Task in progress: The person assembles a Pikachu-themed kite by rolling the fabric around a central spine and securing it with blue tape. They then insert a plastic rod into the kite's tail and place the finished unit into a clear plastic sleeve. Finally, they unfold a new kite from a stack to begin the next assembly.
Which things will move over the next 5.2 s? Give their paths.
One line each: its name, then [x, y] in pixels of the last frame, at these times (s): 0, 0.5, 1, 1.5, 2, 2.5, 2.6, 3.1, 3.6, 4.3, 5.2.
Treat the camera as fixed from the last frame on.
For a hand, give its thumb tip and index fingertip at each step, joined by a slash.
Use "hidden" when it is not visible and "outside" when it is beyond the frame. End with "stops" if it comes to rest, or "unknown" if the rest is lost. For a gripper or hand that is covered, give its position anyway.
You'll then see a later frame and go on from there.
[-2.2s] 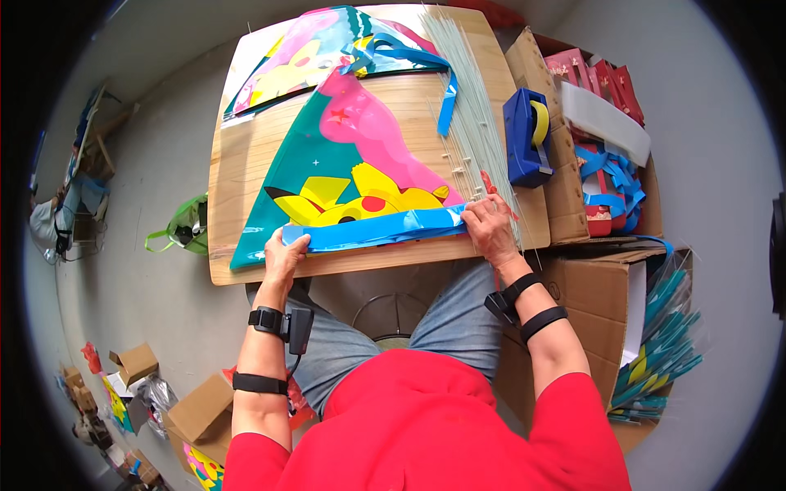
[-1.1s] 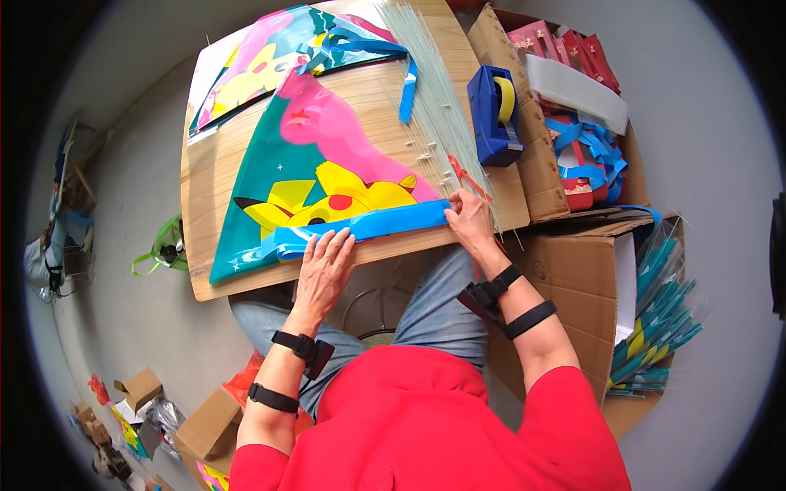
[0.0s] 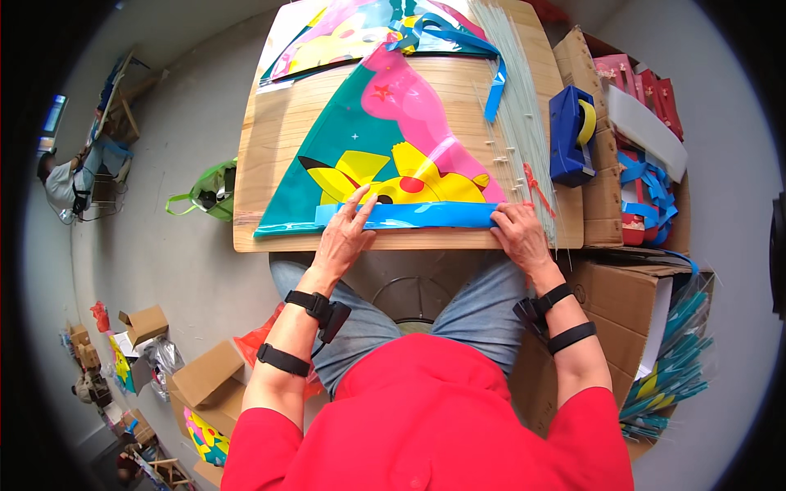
left hand: [373, 237]/[376, 196] [367, 229]/[371, 200] [358, 237]/[367, 222] [358, 231]/[364, 221] [357, 237]/[363, 225] [355, 233]/[357, 220] [359, 228]/[359, 219] [367, 213]/[359, 203] [366, 220]/[358, 210] [346, 211]/[341, 194] [304, 245]/[315, 217]
right hand: [495, 232]/[495, 215] [497, 225]/[489, 202] [495, 230]/[492, 213] [497, 230]/[493, 215] [492, 230]/[490, 220] [475, 221]/[479, 209] [464, 213]/[467, 201] [439, 207]/[444, 200] [439, 212]/[446, 203] stops

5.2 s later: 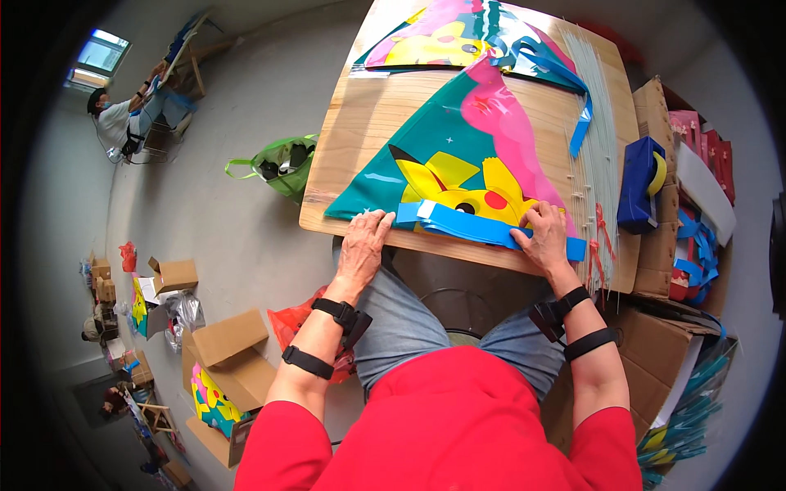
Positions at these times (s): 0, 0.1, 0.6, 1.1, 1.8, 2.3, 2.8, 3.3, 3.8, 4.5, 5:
left hand: [375, 235]/[393, 211] [380, 231]/[393, 202] [437, 245]/[456, 211] [442, 251]/[455, 230] [437, 240]/[456, 223] [432, 226]/[453, 213] [434, 200]/[443, 200] [474, 249]/[491, 216] [476, 249]/[488, 211] [412, 250]/[411, 208] [421, 235]/[417, 201]
right hand: [514, 232]/[525, 225] [514, 233]/[526, 225] [510, 232]/[522, 224] [524, 236]/[533, 222] [543, 252]/[545, 237] [552, 244]/[551, 234] [552, 223]/[551, 216] [567, 216]/[570, 205] [545, 255]/[561, 225] [511, 251]/[521, 208] [512, 249]/[520, 209]

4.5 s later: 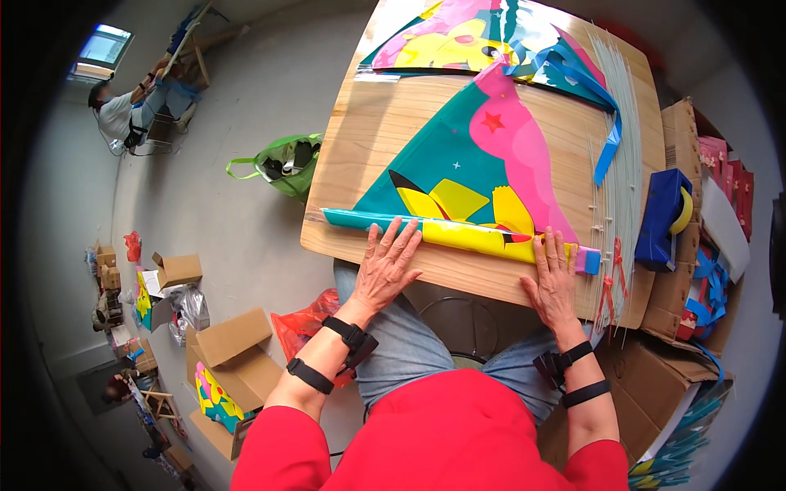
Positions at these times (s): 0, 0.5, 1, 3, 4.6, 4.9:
thin plastic rod: hidden hidden hidden hidden [619, 231] [608, 287]
left hand: [417, 274]/[419, 232] [428, 260]/[425, 225] [440, 221]/[436, 216] [424, 280]/[430, 236] unknown
right hand: [521, 279]/[536, 236] [523, 277]/[534, 238] [522, 275]/[533, 234] [557, 302]/[575, 280] [609, 310]/[611, 314] [580, 383]/[585, 384]

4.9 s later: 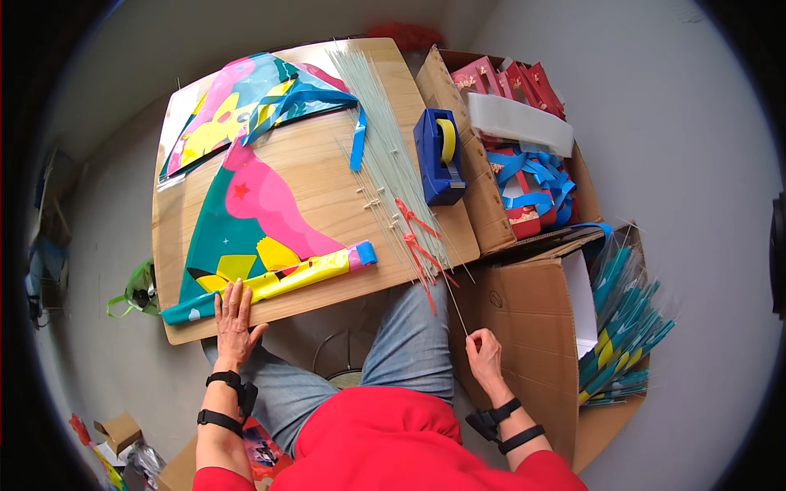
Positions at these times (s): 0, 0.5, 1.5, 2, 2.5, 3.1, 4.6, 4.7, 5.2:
Pikachu kite: [255, 241] [251, 241] [254, 250] [251, 257] [252, 255] [252, 254] [247, 250] stops
thin plastic rod: [432, 243] [445, 247] [235, 284] [233, 290] [236, 288] [235, 286] [267, 288] [270, 287] [273, 283]
left hand: [264, 328]/[248, 287] [268, 326]/[249, 284] [282, 323]/[257, 285] [283, 326]/[259, 288] [286, 325]/[260, 288] [288, 325]/[261, 288] [265, 331]/[242, 292] stops
right hand: [467, 334]/[473, 332] [480, 332]/[476, 334] [349, 253]/[337, 250] [348, 254]/[343, 253] [360, 248]/[356, 248] [364, 248]/[356, 247] [334, 268]/[332, 264] [334, 269]/[333, 264] [323, 266]/[324, 262]

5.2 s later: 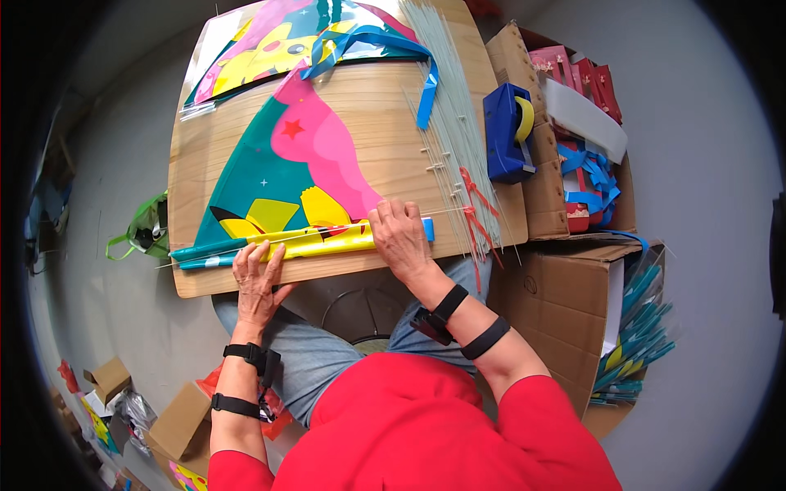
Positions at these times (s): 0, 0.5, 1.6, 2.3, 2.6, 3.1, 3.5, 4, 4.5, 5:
Pikachu kite: [289, 196] [282, 197] stops
thin plastic rod: [309, 233] [299, 239] [297, 238] stops
piece of clear tape: hidden hidden hidden hidden hidden [529, 158] [514, 184] [530, 183] [512, 192] [384, 234]
left hand: [292, 288]/[283, 247] [294, 286]/[277, 244] [275, 286]/[266, 245] [271, 286]/[263, 249] [268, 282]/[260, 246] [263, 285]/[255, 247] [260, 285]/[254, 246] [263, 283]/[255, 247] [266, 284]/[258, 246] [276, 283]/[267, 243]
right hand: [378, 224]/[380, 220] [386, 231]/[387, 225] [374, 230]/[374, 225] [414, 208]/[416, 200] [537, 163]/[535, 170] [534, 168]/[528, 166] [522, 183]/[521, 180] [531, 178]/[524, 184] [510, 185]/[512, 187] [392, 232]/[389, 228]

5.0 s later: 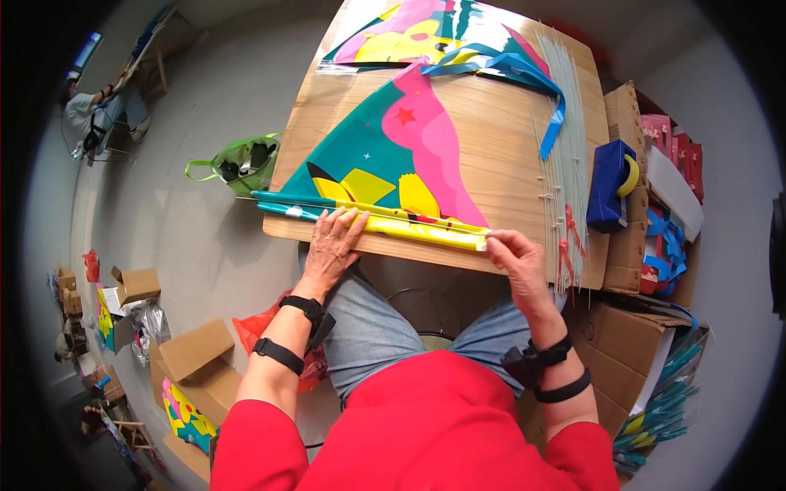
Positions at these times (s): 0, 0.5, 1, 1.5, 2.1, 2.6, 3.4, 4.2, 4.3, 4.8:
piece of clear tape: [484, 239] [453, 227] [453, 231] [449, 223] [407, 223] [394, 224] [393, 223] [390, 224] [393, 222] hidden
left hand: [356, 254]/[364, 213] [361, 257]/[369, 217] [360, 257]/[370, 217] [358, 257]/[370, 217] [360, 253]/[373, 216] [361, 253]/[373, 216] [364, 243]/[383, 222] [366, 244]/[384, 224] unknown
right hand: [492, 239]/[489, 235] [458, 230]/[458, 229] [456, 232]/[456, 231] [448, 225]/[448, 225] [409, 220]/[409, 219] [397, 222]/[398, 222] [396, 220]/[398, 222] [394, 222]/[399, 222] [398, 221]/[405, 220] [409, 204]/[409, 200]

